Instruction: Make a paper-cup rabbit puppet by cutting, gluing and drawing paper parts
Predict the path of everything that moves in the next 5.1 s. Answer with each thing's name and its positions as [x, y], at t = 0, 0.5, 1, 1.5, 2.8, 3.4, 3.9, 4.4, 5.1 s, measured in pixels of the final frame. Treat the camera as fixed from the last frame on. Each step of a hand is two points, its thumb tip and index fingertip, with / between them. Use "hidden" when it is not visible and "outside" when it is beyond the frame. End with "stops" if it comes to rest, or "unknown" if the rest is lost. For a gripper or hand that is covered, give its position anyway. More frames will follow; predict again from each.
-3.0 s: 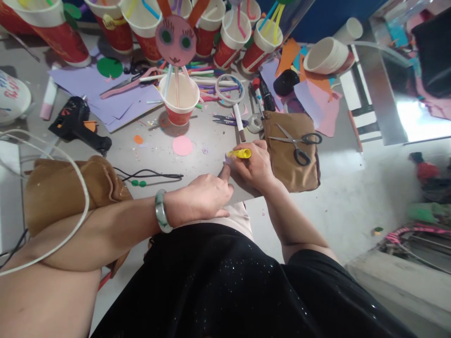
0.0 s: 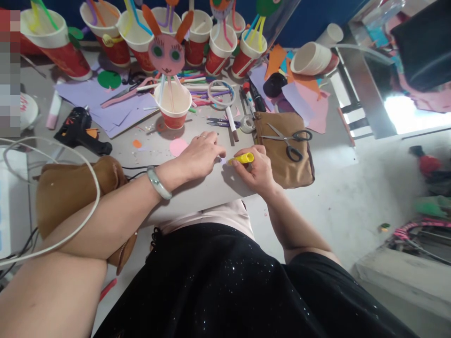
yellow glue pen: [243, 159] [237, 157] [244, 160] [235, 158] [239, 154] [261, 155] [232, 138] [211, 138] [225, 147]
left hand: [216, 156]/[222, 160] [213, 160]/[221, 161] [215, 159]/[221, 161] [213, 159]/[220, 160] [213, 158]/[220, 161] [217, 167]/[222, 167] [208, 177]/[214, 171] [210, 183]/[216, 182] [212, 187]/[216, 186]
right hand: [233, 160]/[235, 159] [228, 160]/[230, 159] [234, 160]/[236, 161] [226, 162]/[229, 162] [230, 157]/[233, 158] [250, 152]/[251, 154] [222, 143]/[220, 135] [204, 149]/[200, 135] [217, 156]/[213, 144]

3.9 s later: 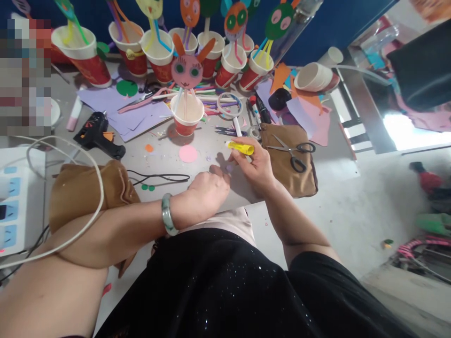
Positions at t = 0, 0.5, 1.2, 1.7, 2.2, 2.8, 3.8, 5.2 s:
yellow glue pen: [240, 147] [219, 146] [233, 155] [220, 157] [250, 153] [264, 151] [229, 162] [224, 158]
small purple paper piece: [230, 168] hidden hidden hidden hidden [238, 163] hidden hidden
left hand: [216, 183]/[221, 178] [217, 189]/[222, 188] [219, 193]/[222, 193] [223, 194]/[224, 197] [229, 165]/[229, 161] [231, 165]/[231, 165] [218, 202]/[217, 208] [216, 191]/[218, 185]
right hand: [231, 152]/[229, 144] [212, 155]/[208, 142] [224, 163]/[222, 151] [215, 160]/[212, 153] [233, 168]/[240, 148] [239, 166]/[256, 144] [220, 166]/[218, 158] [216, 161]/[214, 154]

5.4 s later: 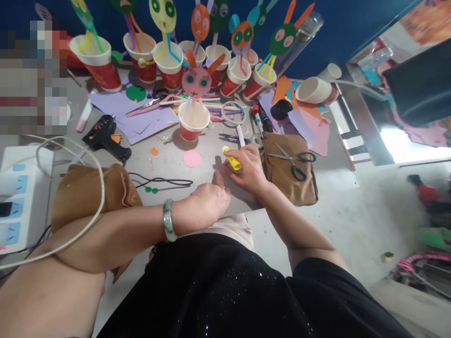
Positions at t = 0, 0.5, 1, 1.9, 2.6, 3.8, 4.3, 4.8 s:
right hand: [224, 165]/[222, 156] [227, 164]/[225, 158] [226, 166]/[221, 155] [224, 168]/[219, 156] [223, 168]/[219, 157] [224, 168]/[224, 162] [222, 165]/[222, 162] [221, 168]/[221, 165]

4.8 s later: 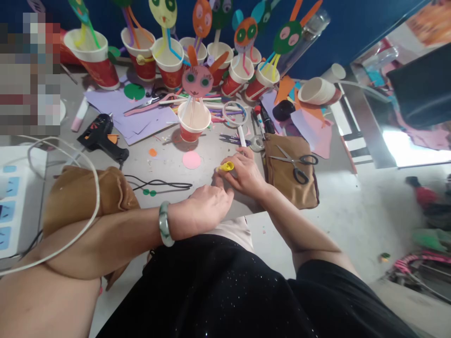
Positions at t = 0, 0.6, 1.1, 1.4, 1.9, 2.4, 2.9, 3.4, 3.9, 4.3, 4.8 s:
yellow glue pen: [226, 167] [225, 166] [247, 154] [251, 159] [257, 166] [267, 165] [268, 164] [272, 165] [270, 166] [246, 161] [226, 167]
right hand: [221, 170]/[221, 167] [220, 171]/[220, 167] [252, 157]/[239, 148] [271, 156]/[244, 156] [275, 162]/[254, 163] [284, 164]/[250, 160] [287, 165]/[257, 160] [293, 168]/[261, 160] [291, 166]/[258, 159] [239, 166]/[235, 158] [221, 170]/[216, 166]

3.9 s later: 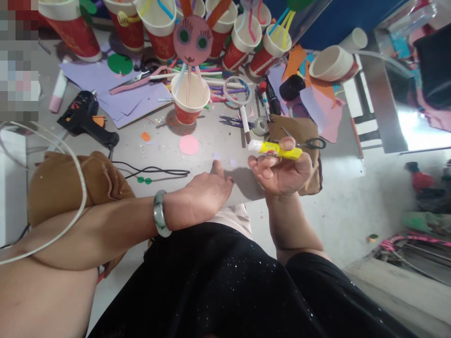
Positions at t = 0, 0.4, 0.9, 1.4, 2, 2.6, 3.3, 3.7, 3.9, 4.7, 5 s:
yellow glue pen: [276, 149] [250, 145] [227, 152] [239, 141] [237, 148] [225, 147] [233, 148] [284, 96] [261, 103] [250, 105] [245, 106]
white marker pen: [245, 124] [245, 124] [245, 124] [245, 124] [245, 124] [245, 124] [245, 124] [245, 124] [245, 124] [242, 115] [237, 117]
left hand: [218, 190]/[225, 183] [215, 189]/[225, 179] [219, 187]/[220, 182] [218, 189]/[221, 182] [219, 188]/[221, 181] [219, 191]/[220, 182] [219, 190]/[220, 182] [219, 191]/[221, 181] [222, 189]/[223, 177] [230, 188]/[230, 179] [236, 209]/[238, 214]
right hand: [300, 149]/[262, 142] [242, 150]/[237, 141] [222, 156]/[216, 152] [229, 146]/[226, 143] [226, 152]/[224, 149] [220, 151]/[218, 148] [229, 149]/[227, 146] [270, 102]/[270, 93] [255, 101]/[259, 102] [234, 100]/[239, 109] [242, 132]/[237, 131]

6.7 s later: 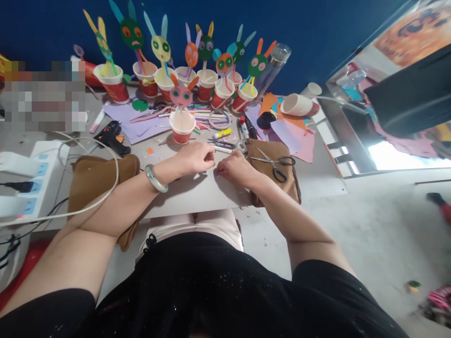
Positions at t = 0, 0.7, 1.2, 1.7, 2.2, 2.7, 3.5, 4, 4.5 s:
small purple paper piece: [216, 170] [230, 134] [214, 130] [213, 128] [214, 130] [215, 132] hidden hidden hidden
left hand: [211, 162]/[211, 162] [217, 133]/[213, 142] [214, 134]/[211, 137] [213, 130]/[206, 133] [214, 134]/[209, 138] [218, 140]/[211, 139] [183, 119]/[175, 104] [190, 120]/[188, 112] [191, 116]/[186, 113]
right hand: [221, 171]/[218, 173] [229, 135]/[227, 136] [218, 133]/[217, 134] [218, 131]/[220, 134] [217, 130]/[219, 136] [216, 129]/[218, 135] [210, 114]/[215, 122] [202, 126]/[208, 124] [201, 130]/[207, 123]

